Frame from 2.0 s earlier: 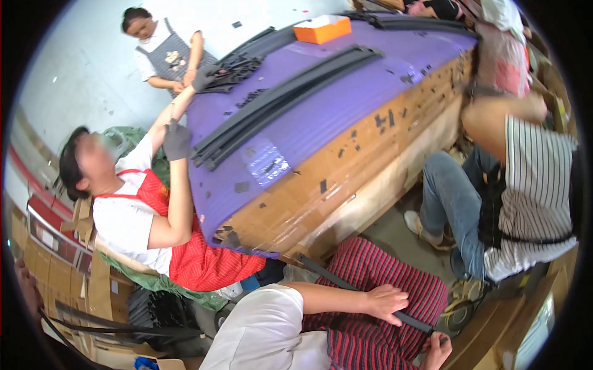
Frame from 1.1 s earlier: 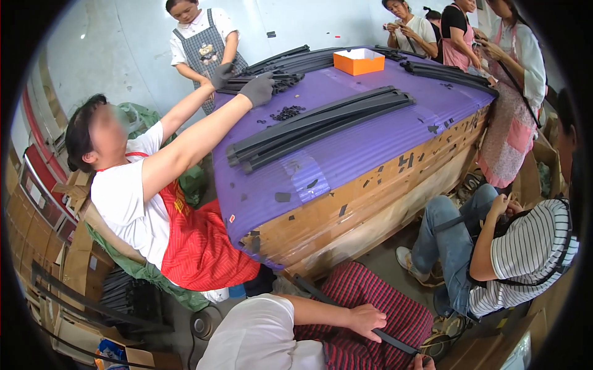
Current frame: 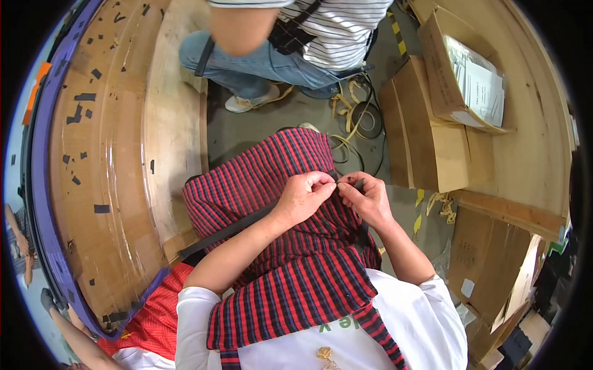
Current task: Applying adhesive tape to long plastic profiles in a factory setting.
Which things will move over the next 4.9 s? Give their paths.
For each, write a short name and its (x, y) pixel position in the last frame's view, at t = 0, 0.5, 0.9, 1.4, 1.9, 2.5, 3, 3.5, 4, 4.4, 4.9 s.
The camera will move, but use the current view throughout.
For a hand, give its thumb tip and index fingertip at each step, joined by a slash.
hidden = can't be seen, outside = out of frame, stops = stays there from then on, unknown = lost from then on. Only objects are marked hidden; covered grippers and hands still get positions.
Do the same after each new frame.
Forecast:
long black plastic profile: (258, 216) (258, 216) (263, 214) (261, 216) (261, 215) (265, 210) (266, 209) (267, 208) (277, 208) stops
black adhesive tape strip with yellow backing: (358, 186) (357, 198) (361, 192) (357, 194) (357, 194) (362, 196) (362, 196) (361, 196) (359, 204) (345, 207) (335, 201)
left hand: (332, 186)/(331, 184) (336, 188)/(336, 189) (312, 190)/(305, 176) (310, 195)/(305, 181) (310, 192)/(306, 181) (322, 181)/(320, 177) (324, 181)/(320, 177) (324, 180)/(320, 176) (353, 203)/(352, 190) (337, 208)/(336, 203) (330, 199)/(327, 191)
right hand: (341, 186)/(341, 184) (337, 198)/(340, 185) (339, 190)/(343, 178) (333, 186)/(335, 172) (335, 187)/(336, 171) (339, 189)/(339, 175) (338, 189)/(338, 176) (340, 192)/(340, 174) (351, 203)/(344, 198) (343, 212)/(338, 211) (339, 208)/(340, 216)

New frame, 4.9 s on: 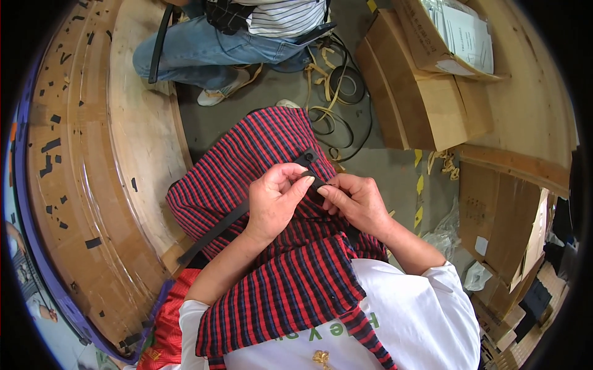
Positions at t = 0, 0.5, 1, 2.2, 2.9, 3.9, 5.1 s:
long black plastic profile: (246, 206) (248, 205) (249, 201) (246, 201) (233, 215) (255, 223) (256, 202)
black adhesive tape strip with yellow backing: (316, 182) (314, 178) (312, 164) (311, 160) (297, 177) (342, 153) (333, 149)
left hand: (310, 181)/(306, 172) (304, 174)/(301, 168) (302, 154)/(299, 152) (303, 155)/(302, 148) (282, 188)/(279, 160) (318, 187)/(297, 162) (324, 171)/(316, 163)
right hand: (322, 190)/(326, 197) (321, 186)/(323, 189) (319, 174)/(325, 180) (313, 168)/(321, 176) (295, 186)/(302, 182) (349, 151)/(355, 157) (327, 168)/(327, 143)

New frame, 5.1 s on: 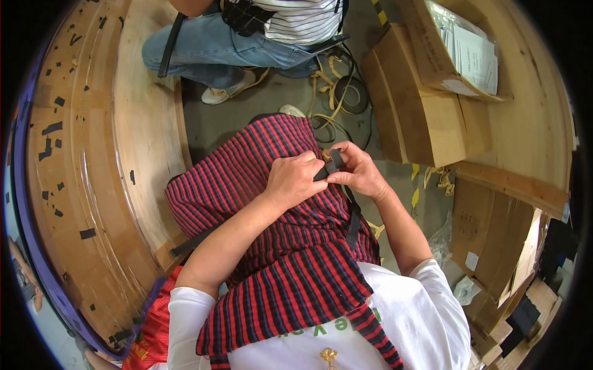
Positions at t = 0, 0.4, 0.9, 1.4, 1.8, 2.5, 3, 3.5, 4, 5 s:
long black plastic profile: (258, 206) (253, 210) (259, 214) (257, 215) (254, 202) (254, 201) (261, 197) (96, 262) (240, 232) (245, 212)
black adhesive tape strip with yellow backing: (336, 159) (335, 157) (343, 163) (340, 162) (340, 145) (336, 149) (336, 154) (340, 152) (393, 184) (364, 157)
left hand: (325, 180)/(318, 171) (327, 184)/(317, 173) (279, 212)/(266, 210) (280, 215)/(268, 211) (281, 204)/(259, 201) (280, 201)/(260, 210) (281, 204)/(259, 205) (66, 304)/(92, 279) (185, 255)/(202, 245) (202, 223)/(226, 231)
right hand: (329, 177)/(330, 152) (330, 171)/(329, 157) (338, 177)/(340, 162) (330, 172)/(333, 160) (336, 152)/(337, 143) (331, 168)/(332, 145) (331, 168)/(333, 151) (342, 159)/(338, 151) (403, 158)/(400, 161) (351, 161)/(357, 150)

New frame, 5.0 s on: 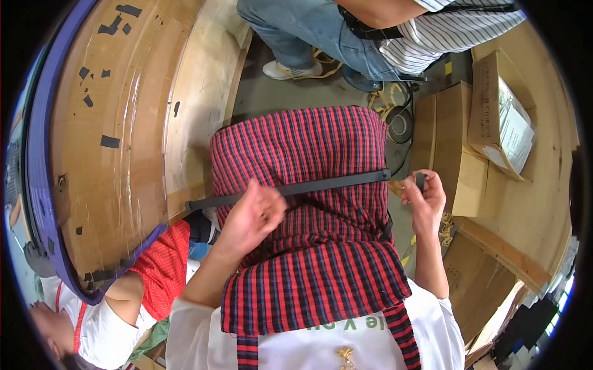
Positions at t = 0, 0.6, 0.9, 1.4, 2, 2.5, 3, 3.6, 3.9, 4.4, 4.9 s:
black adhesive tape strip with yellow backing: (419, 181) (396, 191) (397, 195) (404, 201) (407, 205) (395, 198) (389, 198) (388, 199) (388, 199) (402, 207) (403, 218)
left hand: (247, 183)/(272, 199) (353, 159)/(385, 174) (367, 173)/(387, 184) (380, 189)/(388, 194) (377, 196)/(380, 195) (375, 186)/(375, 174) (381, 186)/(379, 174) (380, 187)/(378, 173) (379, 187)/(378, 173) (382, 200)/(386, 186) (388, 225)/(389, 219)
right hand: (408, 180)/(414, 173) (364, 202)/(372, 193) (367, 204)/(372, 195) (382, 200)/(398, 192) (394, 204)/(404, 195) (387, 199)/(391, 195) (382, 200)/(385, 197) (380, 200)/(383, 196) (380, 200)/(383, 196) (394, 211)/(398, 203) (398, 226)/(400, 210)

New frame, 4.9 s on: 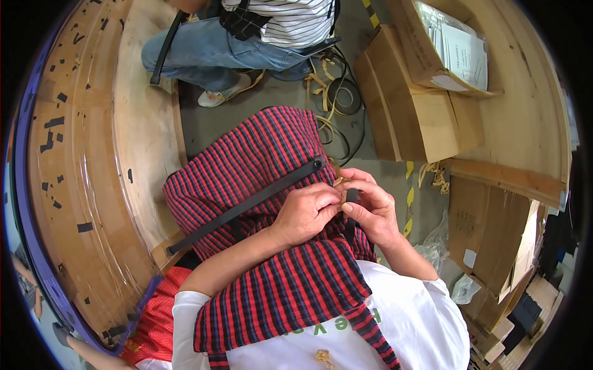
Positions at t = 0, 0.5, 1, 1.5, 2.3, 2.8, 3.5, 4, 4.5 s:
black adhesive tape strip with yellow backing: (351, 195) (338, 200) (335, 203) (331, 199) (347, 186) (344, 180) (341, 179) stops
left hand: (340, 208)/(339, 202) (334, 214)/(330, 212) (327, 214)/(323, 210) (327, 210)/(320, 190) (309, 177)/(305, 155) (315, 169)/(313, 160) (319, 171)/(318, 155) stops
right hand: (346, 206)/(343, 189) (347, 215)/(330, 201) (352, 215)/(351, 191) (331, 218)/(328, 200) (346, 195)/(343, 204) (343, 188)/(338, 196) (343, 186)/(335, 194) unknown

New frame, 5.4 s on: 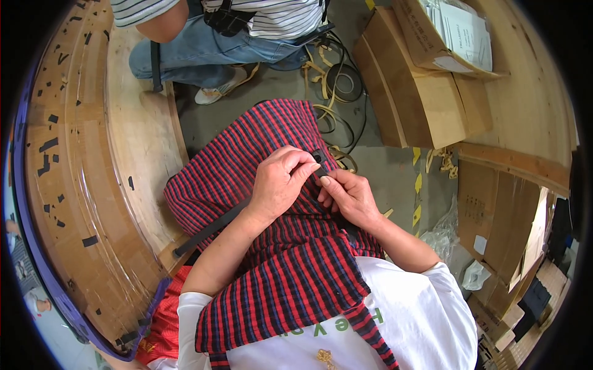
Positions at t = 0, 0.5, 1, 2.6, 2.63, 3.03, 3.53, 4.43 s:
long black plastic profile: (250, 201) (251, 198) (251, 198) (224, 213) (225, 212) (226, 220) (210, 240) (240, 219)
black adhesive tape strip with yellow backing: (322, 171) (319, 161) (319, 159) (300, 161) (300, 161) hidden hidden hidden
left hand: (315, 166)/(310, 161) (312, 149)/(308, 147) (313, 147)/(307, 145) (287, 176)/(278, 151) (288, 174)/(276, 151) (290, 176)/(275, 158) (285, 198)/(265, 178) (306, 181)/(294, 164)
right hand: (325, 178)/(322, 189) (323, 169)/(319, 181) (323, 166)/(321, 179) (299, 170)/(302, 170) (298, 171)/(300, 170) (294, 186)/(277, 146) (296, 174)/(303, 172) (291, 175)/(296, 161)

